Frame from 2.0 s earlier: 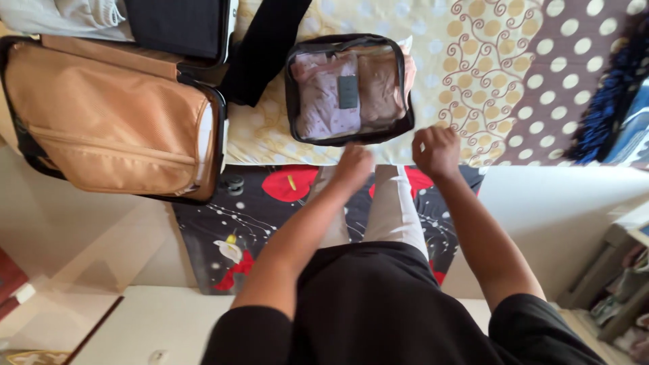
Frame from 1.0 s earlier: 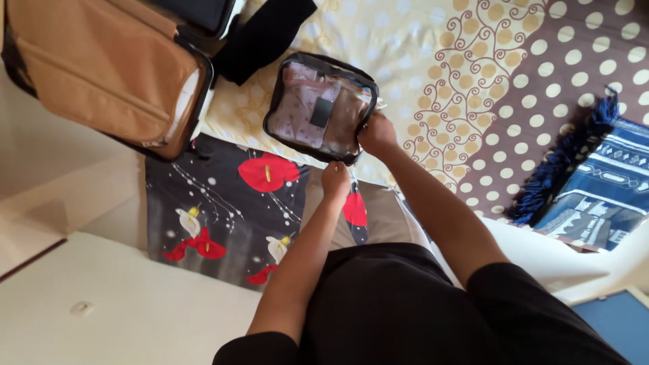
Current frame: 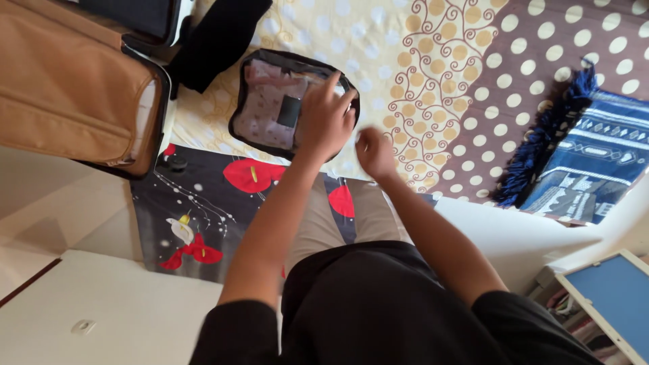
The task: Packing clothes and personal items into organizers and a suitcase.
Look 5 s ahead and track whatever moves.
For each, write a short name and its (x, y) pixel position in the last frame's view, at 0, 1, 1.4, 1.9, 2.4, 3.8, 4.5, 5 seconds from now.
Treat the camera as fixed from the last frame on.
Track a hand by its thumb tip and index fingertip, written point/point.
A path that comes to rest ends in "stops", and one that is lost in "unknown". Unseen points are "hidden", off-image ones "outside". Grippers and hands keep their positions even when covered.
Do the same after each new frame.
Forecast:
black mesh-top packing cube: (292, 106) (299, 113) (287, 107) (353, 63) (323, 63) (354, 46) stops
left hand: (351, 112)/(354, 93) (323, 170)/(327, 176) (276, 117)/(277, 113) (337, 54)/(318, 44) (280, 71)/(309, 59) (400, 208)/(401, 201) outside outside
right hand: (360, 138)/(360, 132) (368, 92)/(369, 94) (317, 125)/(321, 83) (339, 123)/(372, 81) (315, 98)/(322, 94) (391, 230)/(416, 213) outside outside

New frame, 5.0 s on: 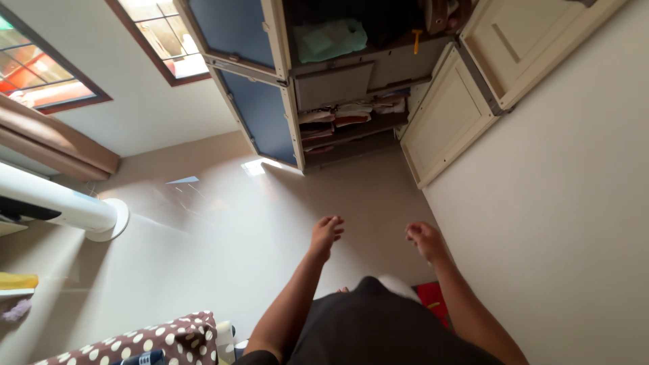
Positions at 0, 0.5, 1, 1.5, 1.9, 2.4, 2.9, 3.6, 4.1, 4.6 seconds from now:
black fabric bag with handle: (370, 16) (370, 16) (372, 11) (377, 4) (367, 47) (365, 75) (297, 182) (286, 274) (266, 227) (256, 320)
left hand: (335, 218)/(340, 217) (327, 141)/(330, 143) (327, 91)/(328, 93) (331, 29)/(336, 29) (361, 51)/(353, 55) (339, 80)/(337, 82) (265, 189)/(263, 178) (234, 358)/(239, 347) (291, 267)/(275, 274) outside
right hand: (410, 231)/(407, 229) (411, 102)/(411, 102) (379, 22)/(393, 17) (373, 42)/(364, 25) (374, 64)/(372, 58) (370, 95)/(368, 86) (285, 154)/(265, 122) (227, 208)/(226, 205) (263, 185)/(255, 187) (236, 266)/(222, 272)

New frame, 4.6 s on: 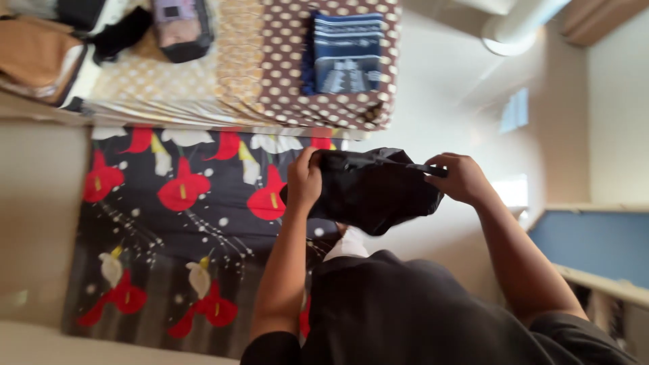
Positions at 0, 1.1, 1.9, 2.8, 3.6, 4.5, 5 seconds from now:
black fabric bag with handle: (373, 190) (330, 3) (352, 17) hidden hidden hidden hidden
left hand: (314, 156)/(317, 150) (297, 32)/(288, 26) (407, 115)/(409, 114) outside outside outside outside
right hand: (430, 177)/(428, 162) (370, 45)/(376, 41) (476, 162)/(478, 159) outside outside outside outside

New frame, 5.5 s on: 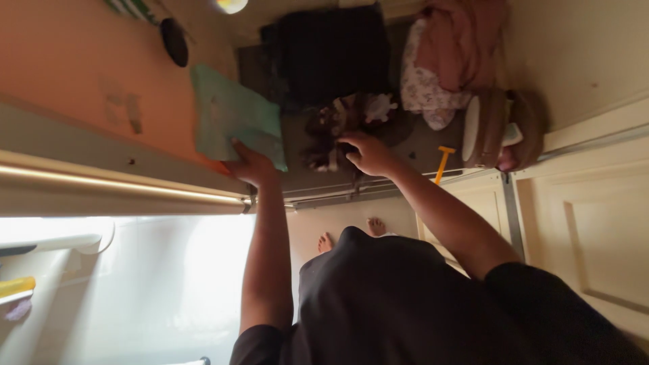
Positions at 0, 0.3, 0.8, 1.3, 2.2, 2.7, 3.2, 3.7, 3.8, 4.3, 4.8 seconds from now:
pink garment: (461, 43) (461, 43) (463, 25) outside (272, 160) (273, 159) (280, 173) (293, 175) (296, 172) (308, 166) (317, 159)
lilac floral garment: (426, 89) (426, 89) (419, 62) (406, 30) (324, 221) (320, 225) (322, 241) (324, 248) (326, 247) (338, 242) (347, 237)
brown zippered toiletry case: (503, 130) (503, 130) (503, 130) (503, 130) (503, 130) (503, 130) (503, 130) (498, 108) (497, 95) stops
yellow razor: (443, 163) (443, 163) (443, 163) (443, 163) (443, 163) (443, 163) (443, 163) (443, 163) (443, 163) (465, 158) (509, 83)
dark brown patterned cloth: (330, 137) (368, 148) stops
small maroon and white item: (380, 109) (380, 109) (380, 109) (380, 109) (377, 105) (401, 91) (366, 120) stops
left hand: (234, 140)/(212, 143) (266, 148)/(243, 142) (290, 162)/(270, 153) (353, 129)/(335, 99) (262, 193)/(252, 169) (272, 192)/(259, 165) (276, 209)/(265, 182) (289, 209)/(281, 187) (292, 208)/(286, 187) (311, 203)/(313, 193) (320, 199)/(319, 192)
right hand: (347, 156)/(340, 139) (404, 127)/(407, 115) (427, 40)/(451, 3) (430, 62)/(454, 15) (387, 115)/(391, 100) (403, 100)/(413, 75) (376, 138)/(381, 122) (477, 128)/(530, 116) (471, 119)/(528, 104) (458, 170)/(459, 171) (510, 105)/(531, 88)

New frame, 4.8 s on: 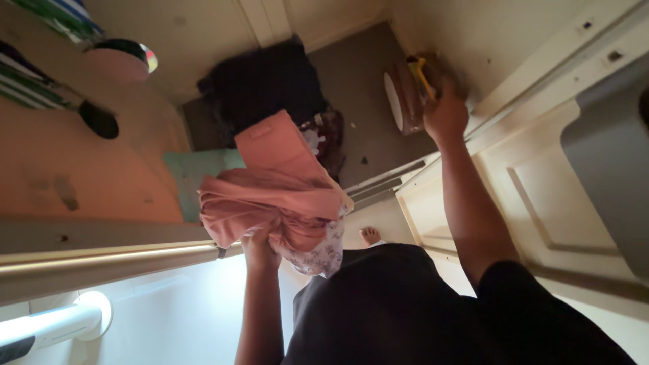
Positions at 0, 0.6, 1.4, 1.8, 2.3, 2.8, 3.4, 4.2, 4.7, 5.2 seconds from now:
pink garment: (272, 188) (269, 189) (282, 180) (280, 181) (292, 225) (259, 342) outside outside outside outside
lilac floral garment: (322, 253) (323, 251) (326, 243) (325, 243) (341, 286) outside outside outside outside outside
brown zippered toiletry case: (421, 93) (421, 93) (417, 92) (418, 95) (412, 104) (290, 277) outside outside outside outside
left hand: (280, 224)/(277, 219) (270, 218)/(265, 204) (290, 208)/(282, 195) (281, 206)/(267, 189) (289, 277)/(289, 268) outside outside outside outside outside
right hand: (431, 96)/(444, 77) (420, 117)/(426, 122) (415, 110)/(427, 91) (411, 111)/(426, 98) (367, 122)/(400, 82) (301, 208)/(285, 174) outside outside outside outside

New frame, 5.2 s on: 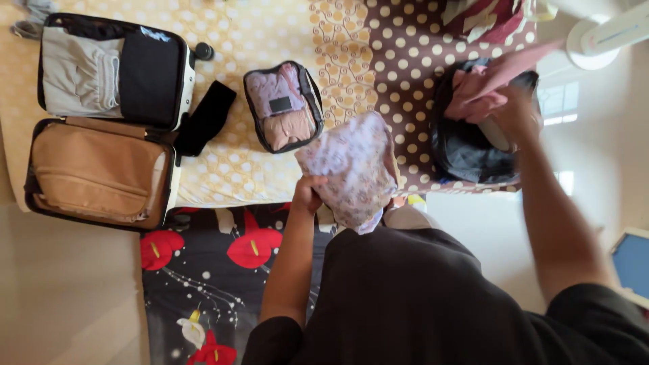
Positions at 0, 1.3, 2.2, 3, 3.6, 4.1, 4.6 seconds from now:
pink garment: (487, 86) (459, 67) stops
lilac floral garment: (350, 170) (375, 124) (375, 111) (375, 113) (377, 113) (381, 108) (379, 103)
left hand: (323, 181)/(332, 157) (360, 183)/(357, 182) (390, 142)/(387, 126) (402, 129)/(402, 119) (367, 123)/(358, 114) (390, 106)/(379, 88) (400, 158)/(389, 143)
right hand: (484, 101)/(491, 93) (411, 189)/(408, 179) (401, 97)/(403, 92) (395, 99)/(391, 104) (384, 95)/(391, 97) (399, 118)/(408, 113) (379, 115)/(385, 113)

